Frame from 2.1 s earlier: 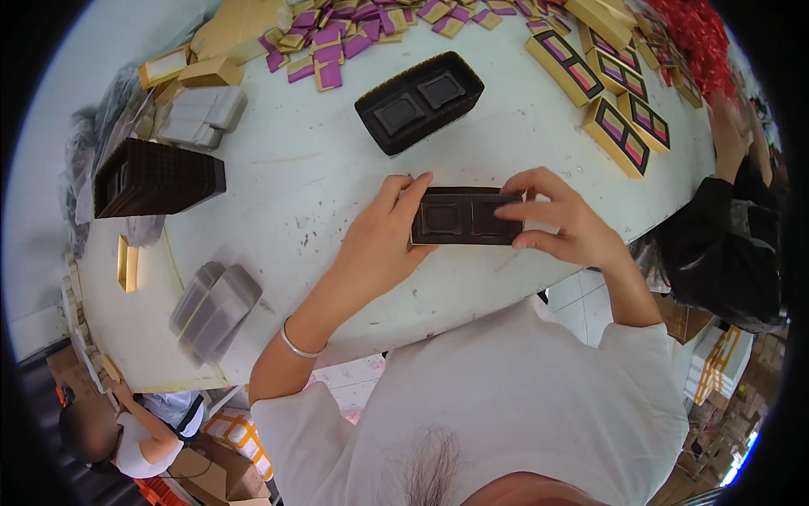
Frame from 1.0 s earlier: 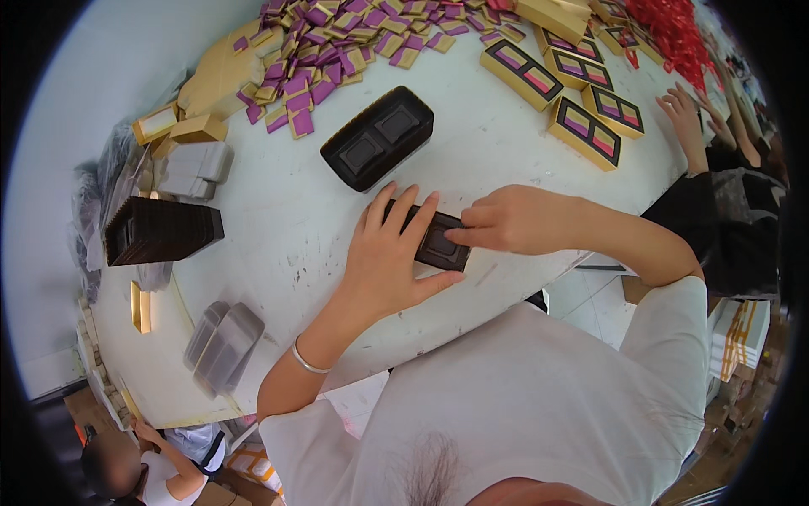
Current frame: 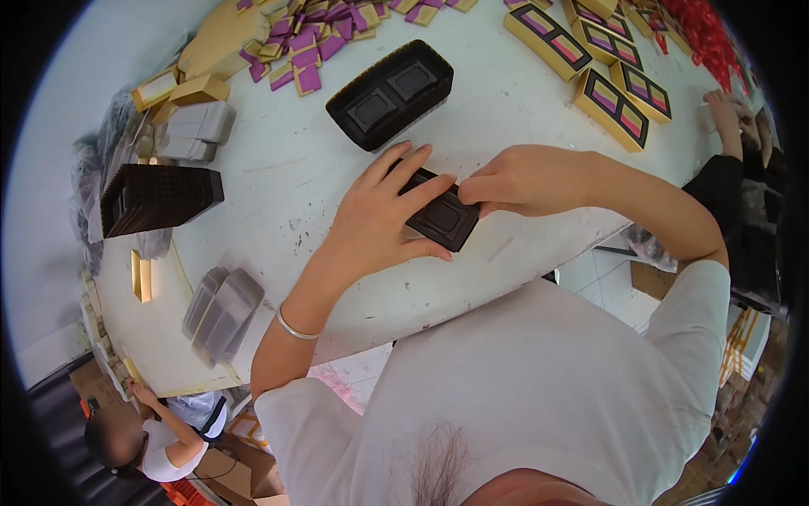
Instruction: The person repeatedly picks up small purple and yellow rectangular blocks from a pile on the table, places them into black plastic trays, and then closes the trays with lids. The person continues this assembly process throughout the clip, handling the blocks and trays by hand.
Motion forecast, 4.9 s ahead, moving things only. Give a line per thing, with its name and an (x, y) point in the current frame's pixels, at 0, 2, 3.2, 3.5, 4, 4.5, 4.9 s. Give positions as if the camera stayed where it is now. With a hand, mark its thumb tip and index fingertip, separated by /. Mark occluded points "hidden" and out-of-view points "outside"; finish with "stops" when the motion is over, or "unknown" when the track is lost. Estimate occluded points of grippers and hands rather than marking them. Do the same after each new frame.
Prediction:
gold cardboard box: (434, 210) (495, 154) (503, 178) (505, 182) (511, 177) (509, 189) (504, 175)
black plastic tray: (434, 207) (496, 151) (503, 175) (505, 180) (512, 175) (509, 187) (504, 173)
purple and gold block: hidden (499, 157) (489, 185) (491, 190) (494, 187) (489, 194) (481, 181)
left hand: (445, 260)/(448, 185) (479, 195)/(467, 130) (482, 208)/(486, 159) (485, 215)/(483, 175) (485, 214)/(476, 183) (485, 221)/(488, 169) (488, 213)/(487, 152)
right hand: (488, 220)/(474, 205) (510, 183)/(498, 163) (504, 170)/(503, 151) (499, 172)/(505, 165) (516, 175)/(514, 126) (541, 155)/(534, 145) (546, 85)/(551, 72)

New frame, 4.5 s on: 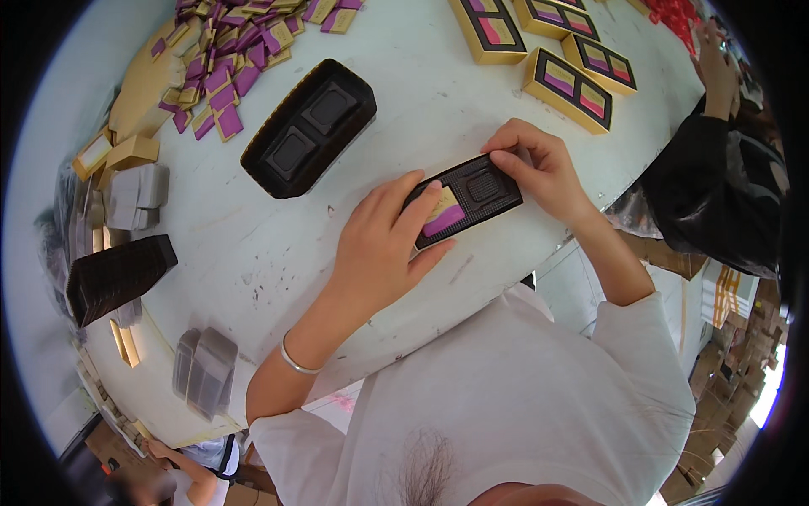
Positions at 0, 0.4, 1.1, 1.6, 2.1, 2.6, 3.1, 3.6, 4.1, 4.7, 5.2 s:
gold cardboard box: (461, 202) (453, 189) (436, 181) (429, 189) (429, 188) (431, 189) (434, 198) (442, 200) (445, 205) (434, 201) (492, 124)
black plastic tray: (461, 200) (453, 186) (435, 178) (429, 186) (429, 185) (431, 186) (434, 195) (442, 197) (445, 204) (433, 199) (496, 120)
purple and gold block: (440, 213) (428, 201) (415, 201) (407, 201) (413, 199) (410, 202) (420, 209) (424, 212) (426, 217) (418, 204) (477, 119)
pink and gold block: hidden hidden hidden hidden (478, 172) (485, 161) (477, 178) (463, 187) (467, 186) (458, 194) (517, 135)
left hand: (441, 240)/(434, 187) (442, 232)/(429, 170) (469, 222)/(473, 147) (405, 240)/(408, 205) (406, 236)/(404, 194) (404, 237)/(400, 195) (418, 244)/(415, 203) (420, 247)/(420, 208) (418, 249)/(424, 214) (416, 242)/(389, 181) (398, 270)/(367, 219)
right hand: (493, 157)/(484, 146) (489, 79)/(493, 62) outside outside (502, 191)/(472, 149) (499, 152)/(477, 116) (481, 199)/(481, 179) (476, 196)/(474, 182) (471, 194)/(460, 166) (452, 233)/(417, 186) (513, 154)/(498, 110)

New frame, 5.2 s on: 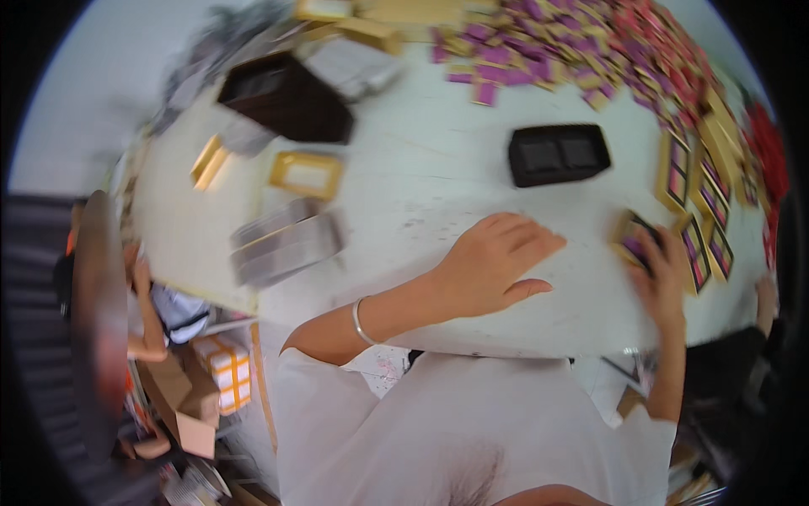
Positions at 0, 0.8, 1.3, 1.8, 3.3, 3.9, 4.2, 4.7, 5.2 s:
gold cardboard box: (638, 243) (691, 239) stops
black plastic tray: (642, 242) (694, 239) stops
purple and gold block: (635, 233) (688, 231) stops
pink and gold block: (646, 263) (702, 249) stops
gold cardboard box: (306, 175) (465, 231) (471, 277) (498, 257) (547, 245) (551, 244) (553, 243) (550, 247) (556, 232)
black plastic tray: (559, 154) (545, 155) (536, 259) (533, 253) (548, 241) (552, 240) (554, 240) (556, 243) (561, 229)
purple and gold block: hidden hidden hidden hidden hidden (581, 196) (541, 247) (538, 243) (539, 237)
left hand: (537, 291)/(553, 242) (485, 257)/(481, 254) (493, 282)/(516, 231) (487, 288)/(478, 219) (517, 277)/(525, 215) (528, 280)/(529, 209) (530, 281)/(529, 215) (519, 270)/(524, 218) (526, 282)/(520, 206)
right hand: (635, 272)/(645, 237) (567, 171)/(563, 166) (571, 238)/(566, 226) (563, 281)/(549, 242) (550, 89)/(545, 73) (593, 197)/(583, 180) (540, 277)/(545, 263) (540, 253)/(542, 248) (677, 118)/(680, 112)

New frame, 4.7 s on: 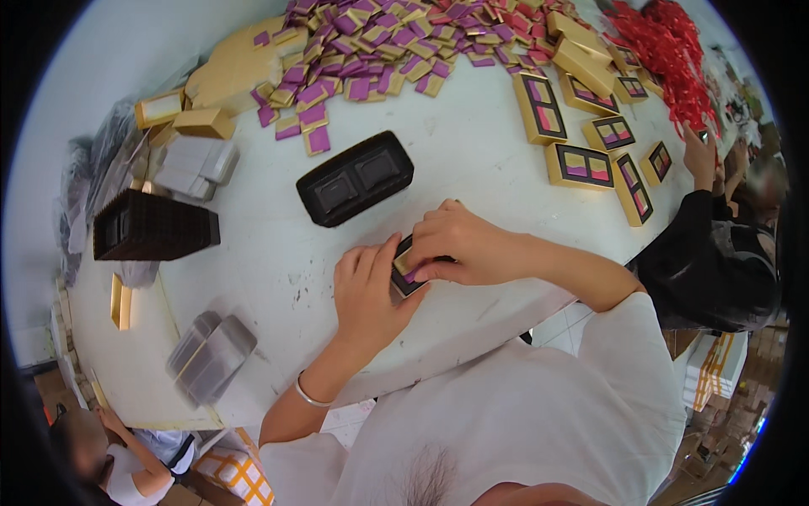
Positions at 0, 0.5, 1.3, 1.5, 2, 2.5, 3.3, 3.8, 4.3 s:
gold cardboard box: (430, 257) (426, 244) (429, 246) (427, 250) (424, 252) (429, 251) (537, 133) (528, 136) (528, 136)
black plastic tray: (430, 254) (422, 244) (429, 244) (426, 250) (421, 252) (427, 251) (541, 131) (532, 133) (532, 133)
purple and gold block: (410, 264) (409, 257) (410, 256) (409, 258) (409, 259) (411, 256) (531, 115) stops
pink and gold block: hidden hidden (469, 230) (478, 235) (459, 239) (449, 235) (557, 142) stops
gold cardboard box: (120, 301) (120, 301) (120, 301) (120, 301) (120, 301) (120, 301) (117, 296) (112, 321) (399, 292)
black plastic tray: (355, 178) (355, 178) (355, 178) (355, 178) (355, 178) (355, 178) (355, 178) (365, 175) (411, 208)
left hand: (419, 284)/(398, 236) (428, 294)/(386, 228) (411, 285)/(399, 237) (412, 284)/(399, 236) (411, 285)/(402, 236) (414, 285)/(405, 236) (125, 295)/(105, 288) (138, 348)/(128, 343) (414, 342)/(392, 305)
right hand: (427, 263)/(427, 257) (531, 57)/(531, 50) (484, 233)/(469, 197) (483, 224)/(457, 213) (466, 254)/(464, 230) (456, 240)/(448, 227) (546, 141)/(545, 113) (426, 190)/(406, 176) (463, 198)/(466, 200)

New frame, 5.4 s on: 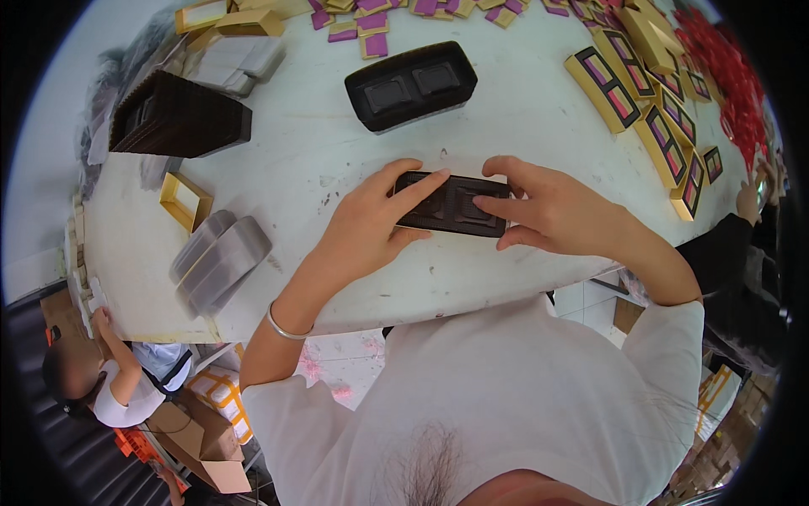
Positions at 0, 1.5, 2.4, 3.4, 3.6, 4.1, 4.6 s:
gold cardboard box: (451, 206) (498, 168) (492, 165) (497, 167) (493, 165) (497, 164) (501, 164)
black plastic tray: (451, 204) (499, 165) (494, 161) (498, 163) (493, 161) (499, 160) (503, 160)
purple and gold block: hidden hidden (468, 172) (479, 169) stops
pink and gold block: hidden hidden hidden (564, 94) (535, 156) (525, 155) (526, 153)
left hand: (423, 237)/(444, 176) (469, 211)/(467, 146) (468, 209)/(464, 162) (467, 215)/(462, 177) (466, 211)/(460, 172) stops
right hand: (511, 240)/(486, 211) (511, 26)/(509, 18) (482, 185)/(478, 179) (574, 118)/(555, 82) (542, 167)/(523, 146) (526, 181)/(515, 160) (523, 154)/(515, 149)

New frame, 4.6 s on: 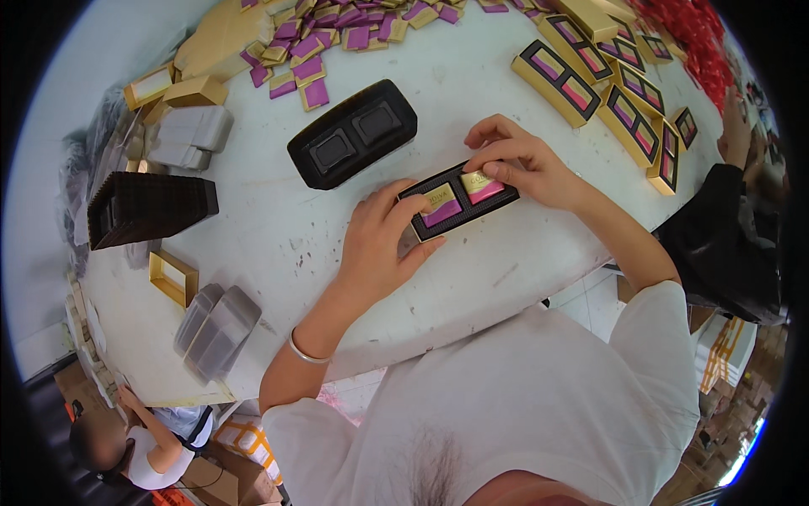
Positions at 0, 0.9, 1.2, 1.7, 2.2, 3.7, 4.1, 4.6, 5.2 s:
gold cardboard box: (458, 201) (556, 133) (573, 117) stops
black plastic tray: (458, 199) (560, 130) (577, 113) stops
purple and gold block: (439, 205) (545, 130) (564, 100) stops
pink and gold block: (482, 183) (579, 137) (595, 126) stops
gold cardboard box: (173, 278) (173, 278) (173, 278) (124, 299) (429, 226) (437, 218) (437, 226) (465, 206) (486, 171)
black plastic tray: (351, 134) (351, 134) (351, 134) (361, 133) (344, 60) (435, 220) (436, 225) (465, 205) (485, 169)
purple and gold block: hidden hidden hidden hidden hidden hidden hidden (420, 17) (465, 192)
left hand: (437, 239)/(423, 210) (431, 218)/(398, 156) (122, 255)/(99, 261) (148, 302)/(121, 311) (413, 272)/(393, 210) (449, 256)/(447, 189) (445, 258)/(444, 191) (469, 253)/(443, 175) (464, 219)/(444, 165)
right hand: (483, 177)/(474, 174) (575, 157)/(581, 132) (577, 121)/(582, 93) (421, 119)/(411, 123) (433, 103)/(426, 90) (494, 230)/(483, 222) (486, 244)/(467, 228) (432, 21)/(419, 11) (467, 222)/(462, 194)

